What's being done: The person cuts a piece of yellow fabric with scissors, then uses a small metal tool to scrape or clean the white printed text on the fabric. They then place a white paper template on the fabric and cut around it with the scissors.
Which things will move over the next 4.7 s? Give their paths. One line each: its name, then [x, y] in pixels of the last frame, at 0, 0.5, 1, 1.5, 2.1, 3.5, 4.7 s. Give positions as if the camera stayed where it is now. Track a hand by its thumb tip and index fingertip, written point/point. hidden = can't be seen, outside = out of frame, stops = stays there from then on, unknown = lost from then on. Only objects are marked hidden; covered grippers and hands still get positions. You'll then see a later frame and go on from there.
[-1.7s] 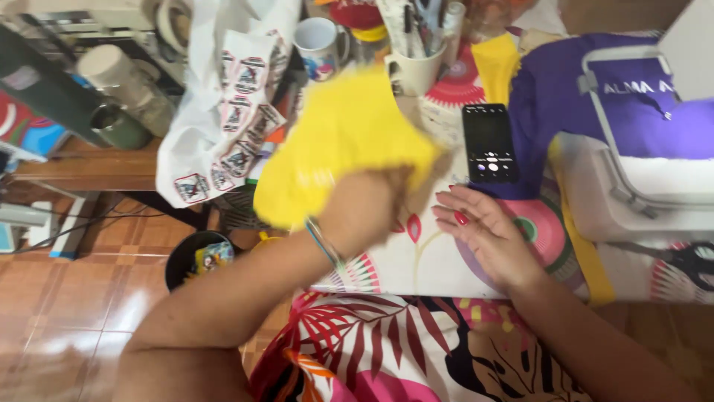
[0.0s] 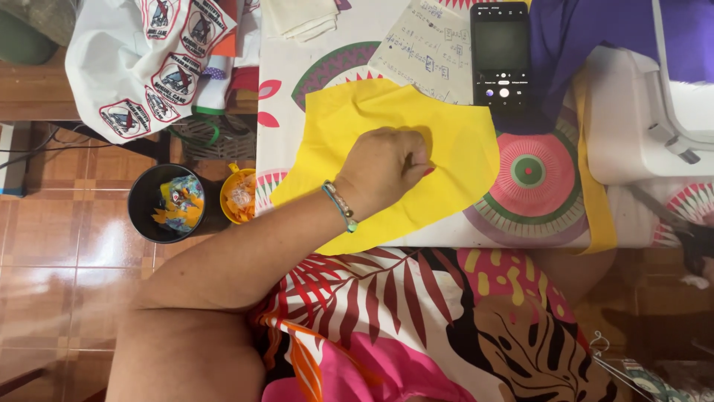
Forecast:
black-handled scissors: [681, 227] [548, 214] [503, 197] [498, 198] [502, 193] [428, 237] [425, 239]
left hand: [423, 170]/[416, 165] [427, 153]/[419, 153] [431, 153]/[428, 152] [435, 153]/[429, 151] [425, 138]/[424, 132] [403, 230]/[394, 167] [386, 218]/[369, 152]

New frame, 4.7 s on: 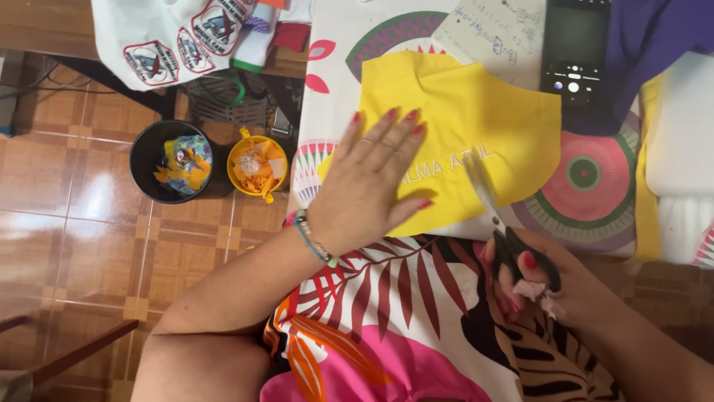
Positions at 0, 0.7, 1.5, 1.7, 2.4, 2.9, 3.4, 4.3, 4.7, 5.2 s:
black-handled scissors: [500, 228] [475, 230] [473, 231] [476, 234] [494, 226] [479, 215] [503, 224] [452, 210] [444, 207] [592, 198]
left hand: [437, 201]/[426, 127] [428, 217]/[427, 153] [427, 218]/[426, 155] [424, 208]/[417, 142] [413, 202]/[403, 186] [394, 175]/[380, 181] [416, 195]/[412, 187] [412, 176]/[406, 180] [413, 175]/[406, 184] [184, 157]/[143, 103]
right hand: [523, 258]/[490, 263] [493, 250]/[469, 269] [477, 252]/[469, 268] [487, 264]/[469, 272] [500, 276]/[491, 233] [505, 251]/[495, 205] [536, 264]/[524, 214] [484, 241]/[473, 208] [467, 240]/[464, 202] [592, 247]/[611, 203]

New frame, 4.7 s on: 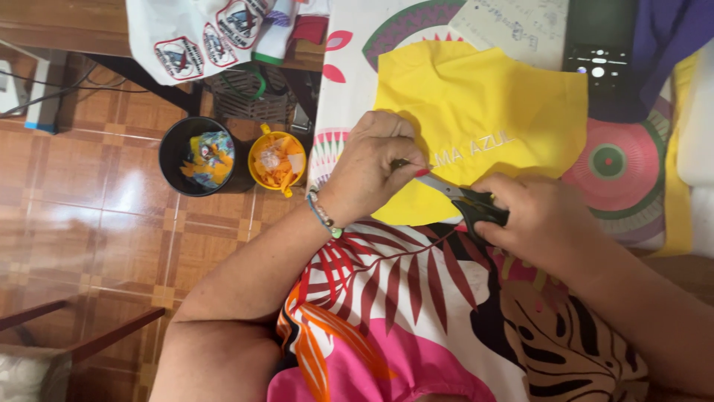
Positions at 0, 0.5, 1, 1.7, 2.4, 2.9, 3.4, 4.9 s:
yellow fabric piece with white lettering: [471, 128] [460, 138] [460, 138] [469, 130] [467, 136] [469, 136] [465, 136] [411, 114]
black-handled scissors: [460, 195] [616, 186] [637, 195] [499, 176] [503, 173] [511, 174] [555, 175] [596, 153]
left hand: [428, 161]/[421, 170] [209, 148]/[173, 96] [331, 141]/[335, 125] [438, 142]/[399, 142] [436, 164]/[432, 149] [436, 162]/[429, 149] [420, 162]/[417, 153] [393, 121]/[356, 139]
right hand: [483, 229]/[481, 191] [615, 238]/[637, 191] [635, 240]/[657, 205] [489, 226]/[491, 178] [488, 227]/[489, 175] [495, 224]/[498, 175] [522, 215]/[534, 171] [601, 167]/[602, 135]

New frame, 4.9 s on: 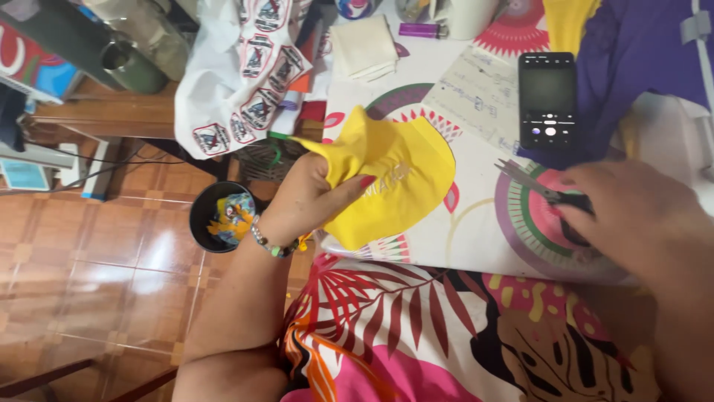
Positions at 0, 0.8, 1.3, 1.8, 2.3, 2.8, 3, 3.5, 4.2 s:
yellow fabric piece with white lettering: [385, 173] [366, 204] [377, 212] [391, 206] [409, 194] [420, 200] [420, 198] [382, 171] [341, 152]
purple lighter with metal tip: [422, 30] [422, 30] [422, 30] [422, 30] [422, 30] [422, 30] [422, 30] [422, 30] [421, 47]
left hand: [369, 180]/[340, 195] [342, 234]/[357, 179] [385, 198]/[389, 177] [403, 189]/[407, 177] [396, 200]/[408, 175] [404, 158]/[414, 169] [428, 188]/[412, 162] [388, 158]/[396, 160] [348, 146]/[349, 145]
right hand: [562, 209]/[562, 182] [366, 152]/[372, 137] [353, 153]/[348, 141] [427, 171]/[404, 166] [412, 157]/[396, 164] [407, 152]/[407, 119] [395, 147]/[391, 132] [382, 62]/[374, 69] [436, 51]/[436, 47]

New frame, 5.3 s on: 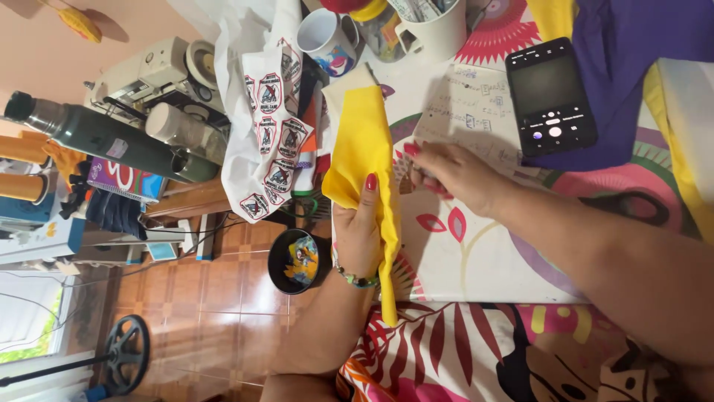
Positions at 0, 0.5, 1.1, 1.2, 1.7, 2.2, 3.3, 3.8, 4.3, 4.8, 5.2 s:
yellow fabric piece with white lettering: [368, 179] [372, 180] [379, 180] [379, 179] [382, 179] [386, 180] [376, 188] [373, 177] [372, 182] stops
purple lighter with metal tip: hidden hidden [425, 177] [426, 175] [422, 172] [422, 174] hidden [422, 188] [409, 207] [402, 215] [402, 214]
left hand: [370, 174]/[370, 165] [373, 169]/[375, 164] [385, 175]/[387, 172] [384, 174]/[387, 171] [380, 164]/[387, 162] [388, 167]/[393, 165] [375, 176]/[382, 175] [369, 163]/[373, 158] [364, 158]/[371, 154] [368, 160]/[375, 155] [369, 162]/[376, 156]
right hand: [412, 148]/[415, 182] [422, 140]/[428, 158] [418, 161]/[425, 182] [423, 160]/[426, 177] [416, 151]/[420, 171] [420, 155]/[408, 162] [432, 138]/[431, 165] [414, 168]/[422, 189] [406, 182]/[416, 204] [399, 201]/[412, 214] [399, 197]/[405, 210]

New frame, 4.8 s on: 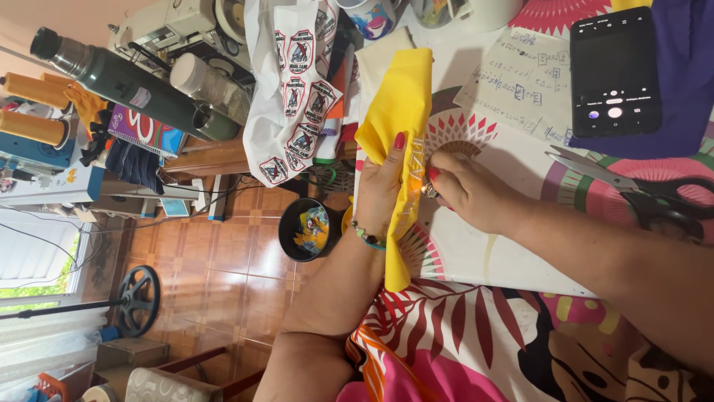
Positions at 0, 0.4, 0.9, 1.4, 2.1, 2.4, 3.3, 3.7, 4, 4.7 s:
yellow fabric piece with white lettering: [404, 154] [404, 155] [406, 158] [404, 159] [381, 146] [385, 146] [388, 159] [394, 159] [398, 162] [452, 167]
purple lighter with metal tip: [431, 190] [430, 189] [437, 174] [456, 153] [430, 201] [427, 201] [432, 179] [435, 178] [466, 141] [489, 129]
left hand: [404, 127]/[410, 124] [405, 130]/[410, 125] [406, 137]/[408, 131] [401, 141]/[404, 139] [377, 131]/[384, 125] [382, 133]/[386, 126] [383, 143]/[389, 140] [394, 143]/[399, 140] [392, 149]/[399, 146] [447, 170]/[444, 143]
right hand: [429, 175]/[440, 190] [429, 171]/[433, 185] [411, 182]/[426, 178] [436, 157]/[446, 156] [433, 184]/[435, 189] [430, 187]/[434, 191] [419, 189]/[429, 174] [413, 196]/[432, 176] [445, 143]/[451, 149] [454, 146]/[458, 135]

